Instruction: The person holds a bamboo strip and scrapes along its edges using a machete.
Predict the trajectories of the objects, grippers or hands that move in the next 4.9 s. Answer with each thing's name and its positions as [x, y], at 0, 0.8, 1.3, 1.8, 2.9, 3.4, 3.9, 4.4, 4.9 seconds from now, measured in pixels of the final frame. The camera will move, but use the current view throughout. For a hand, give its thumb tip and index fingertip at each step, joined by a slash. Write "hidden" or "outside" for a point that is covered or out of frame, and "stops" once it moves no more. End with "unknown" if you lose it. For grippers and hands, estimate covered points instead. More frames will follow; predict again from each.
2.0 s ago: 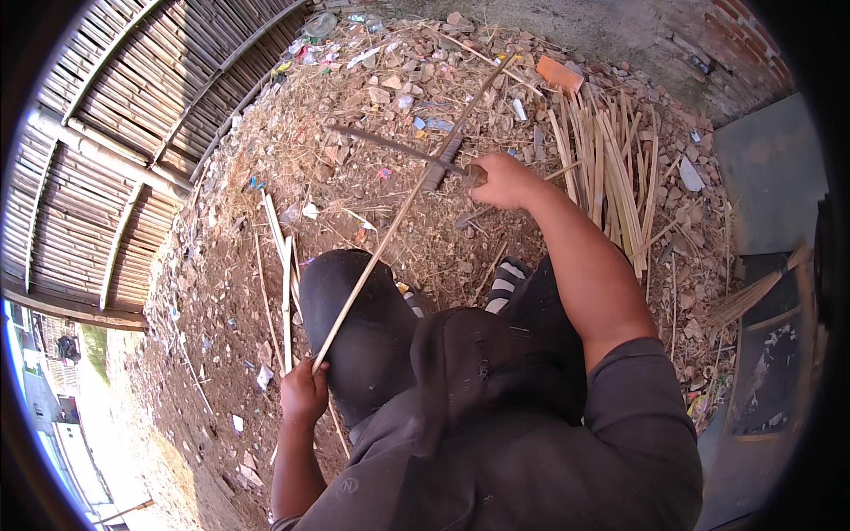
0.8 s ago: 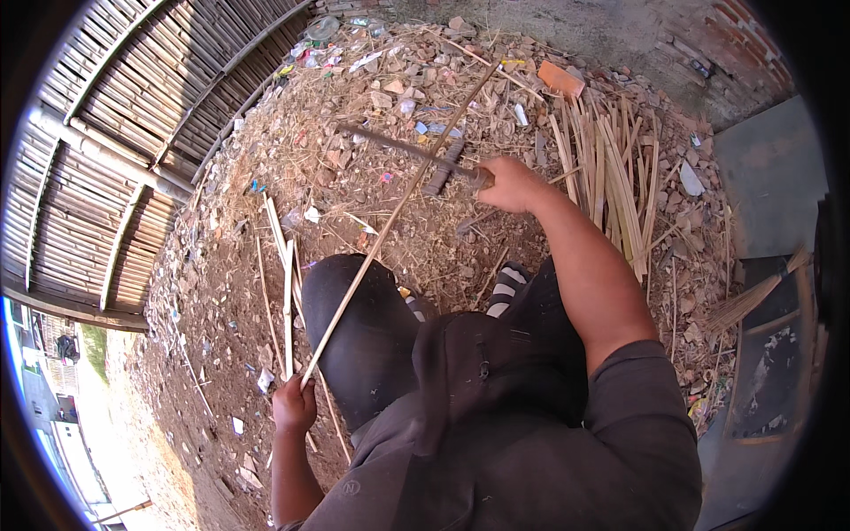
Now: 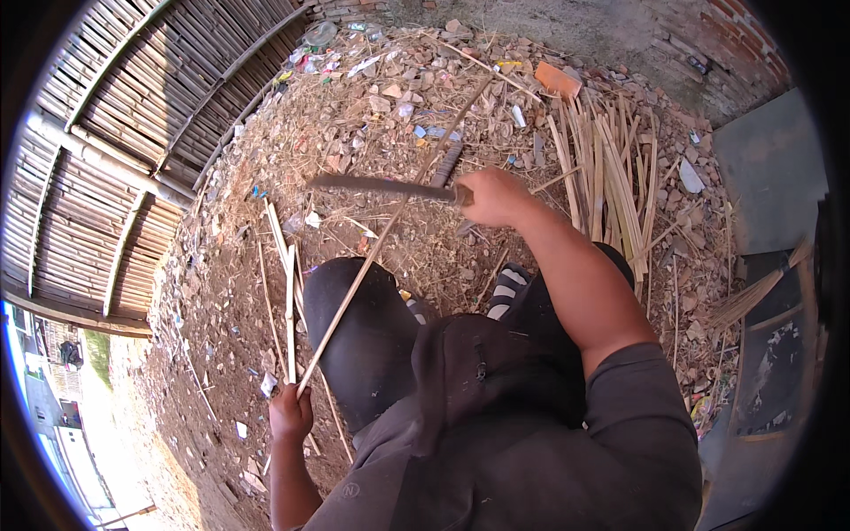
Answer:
long thin bamboo strip: [388, 230] [379, 229] [395, 230] [389, 231] [379, 235] [393, 246] [383, 239] [404, 214] [394, 220]
machete with wooden handle: [396, 187] [390, 201] [394, 181] [414, 166] [394, 190] [401, 176] [453, 114] [373, 247] [398, 188]
left hand: [306, 389]/[300, 395] [304, 393]/[300, 404] [310, 384]/[308, 405] [312, 386]/[310, 404] [304, 397]/[300, 412] [302, 400]/[297, 412] [304, 401]/[300, 412] [335, 379]/[331, 394] [334, 372]/[330, 387]
right hand: [474, 201]/[473, 194] [472, 206]/[473, 194] [463, 219]/[459, 207] [476, 198]/[474, 189] [467, 204]/[466, 193] [478, 195]/[477, 185] [502, 171]/[506, 167] [452, 237]/[449, 227] [464, 221]/[463, 212]

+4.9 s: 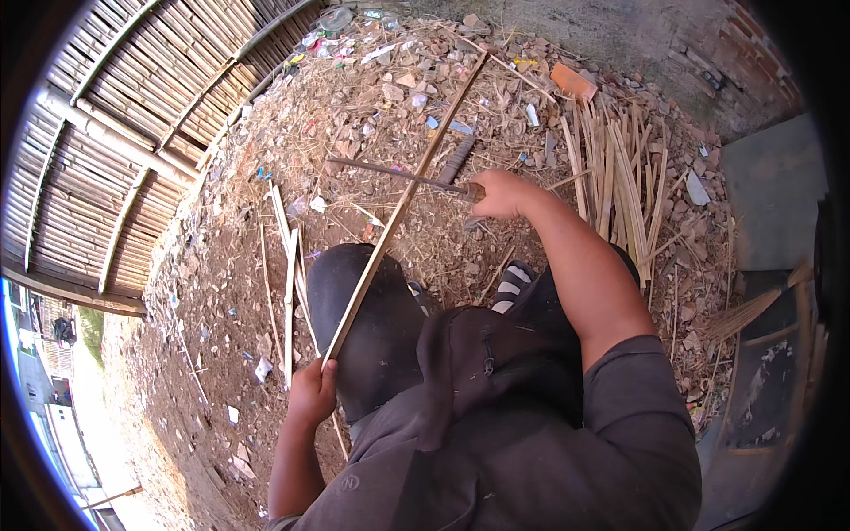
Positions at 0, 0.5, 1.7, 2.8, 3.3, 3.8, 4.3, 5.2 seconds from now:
long thin bamboo strip: [401, 208] [404, 213] [403, 205] [441, 192] [434, 208] [413, 163] [419, 193] [403, 174]
machete with wooden handle: [408, 175] [413, 171] [444, 125] [465, 105] [489, 97] [411, 122] [391, 179] [361, 255]
left hand: [333, 363]/[328, 378] [329, 358]/[321, 373] [322, 364]/[315, 373] [355, 353]/[337, 357] [328, 400]/[310, 398] [337, 355]/[331, 362] [341, 344]/[331, 352] [338, 340]/[331, 353]
right hand: [474, 213]/[473, 203] [476, 204]/[477, 193] [492, 182]/[495, 175] [464, 174]/[459, 170] [479, 160]/[468, 152] [470, 175]/[481, 165] [456, 216]/[457, 207] [432, 247]/[430, 235]

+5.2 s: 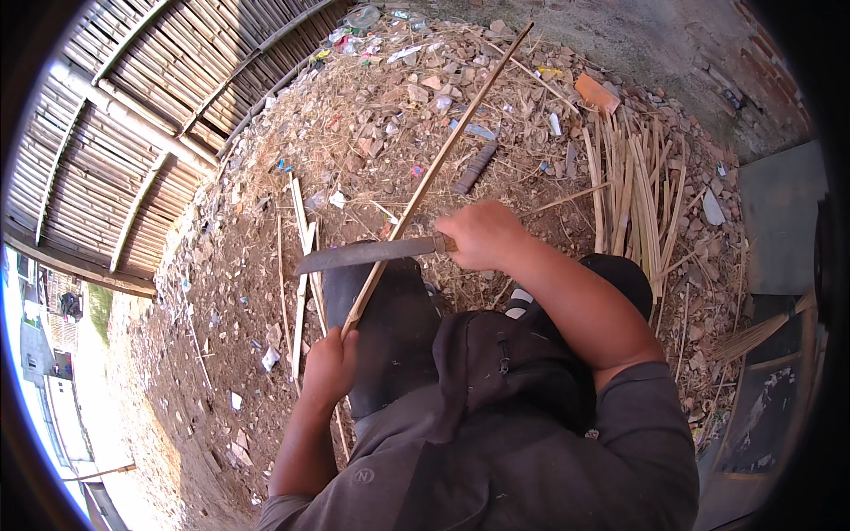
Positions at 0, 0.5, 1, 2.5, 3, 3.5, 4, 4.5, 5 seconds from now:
long thin bamboo strip: [432, 173] [445, 181] [448, 188] [441, 189] [442, 181] [432, 182] [442, 190] [445, 183] [446, 190]
machete with wooden handle: [384, 250] [389, 249] [403, 215] [419, 199] [409, 208] [395, 223] [389, 243] [413, 188] [415, 187]
right hand: [456, 248]/[454, 237] [466, 254]/[459, 242] [482, 232]/[479, 219] [485, 230]/[495, 210] [481, 231]/[481, 214] [469, 236]/[469, 223] [472, 243]/[467, 232] [485, 240]/[480, 228] [485, 231]/[483, 219]

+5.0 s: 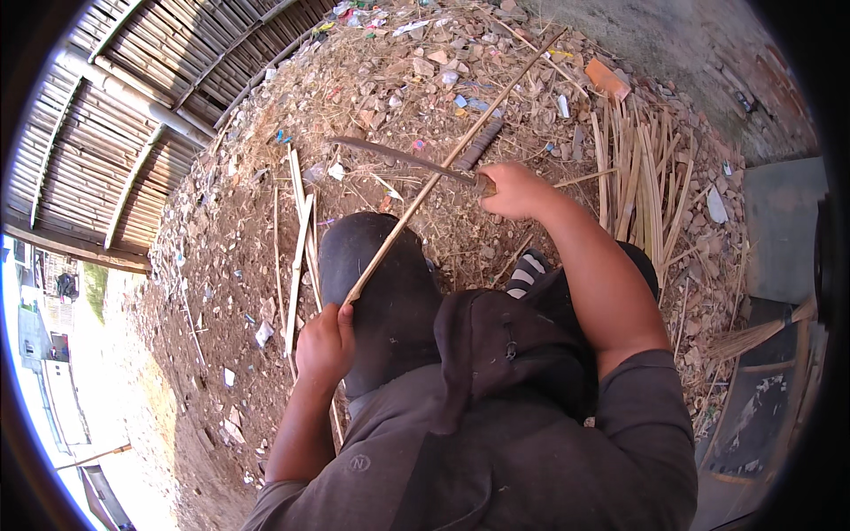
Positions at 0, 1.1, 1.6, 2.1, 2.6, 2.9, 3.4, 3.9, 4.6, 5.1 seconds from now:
long thin bamboo strip: [446, 165] [443, 154] [449, 158] [445, 155] [455, 147] [452, 155] [444, 155] [454, 162] [450, 166] [459, 159]
machete with wooden handle: [414, 161] [385, 204] [412, 172] [421, 164] [471, 100] [396, 207] [435, 133] [457, 122] [389, 222] [408, 179]
right hand: [486, 208]/[483, 195] [467, 215]/[463, 204] [488, 199]/[483, 189] [495, 194]/[493, 183] [524, 162]/[523, 149] [480, 217]/[475, 205] [499, 186]/[496, 176] [511, 181]/[508, 170] [472, 226]/[466, 216] [495, 216]/[489, 203]

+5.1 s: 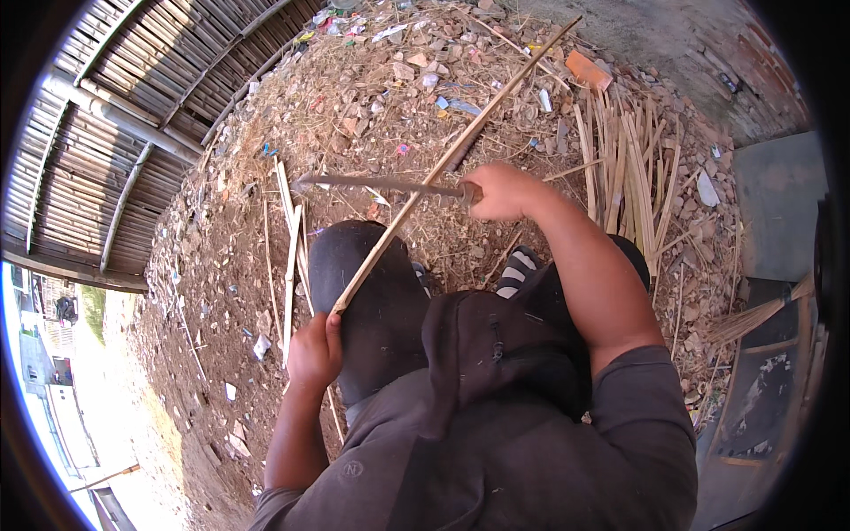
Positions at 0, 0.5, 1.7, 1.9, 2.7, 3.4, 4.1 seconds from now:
long thin bamboo strip: [444, 162] [444, 156] [409, 122] [408, 113] [409, 151] [413, 163] [420, 166]
machete with wooden handle: [393, 185] [408, 172] [384, 146] [366, 170] [364, 227] [372, 195] [391, 175]
left hand: [334, 316]/[327, 333] [331, 314]/[325, 332] [340, 331]/[327, 334] [341, 332]/[329, 333] [333, 333]/[319, 332] [336, 325]/[322, 330] [334, 318]/[321, 321]
right hand: [481, 217]/[475, 204] [486, 200]/[483, 189] [460, 180]/[466, 166] [453, 186]/[456, 173] [437, 228]/[444, 209] [446, 214]/[444, 204] [460, 197]/[459, 191]

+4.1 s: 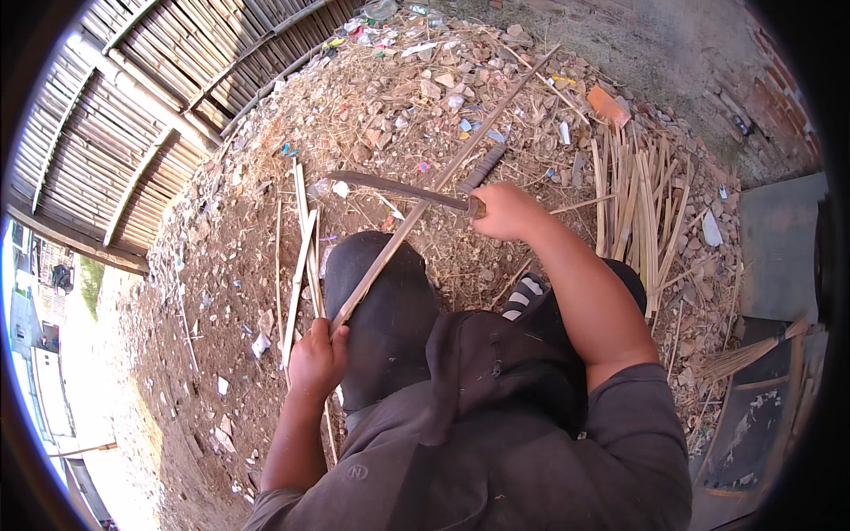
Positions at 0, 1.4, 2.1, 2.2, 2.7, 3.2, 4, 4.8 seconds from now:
long thin bamboo strip: [440, 185] [437, 176] [438, 187] [437, 186] [428, 192] [428, 204] [430, 196] [427, 202]
machete with wooden handle: [412, 191] [390, 237] [426, 165] [396, 230] [445, 155] [453, 162] [425, 196] [443, 161]
left hand: [342, 328]/[328, 330] [328, 339]/[318, 349] [317, 345]/[309, 355] [315, 347]/[308, 357] [309, 356]/[303, 368] [302, 357]/[294, 369] [300, 368]/[298, 386] [299, 365]/[298, 394]
right hand: [477, 219]/[476, 213] [469, 230]/[468, 220] [488, 211]/[489, 200] [476, 228]/[478, 215] [500, 211]/[498, 206] [514, 205]/[515, 195] [493, 222]/[497, 207] [495, 215]/[499, 207]

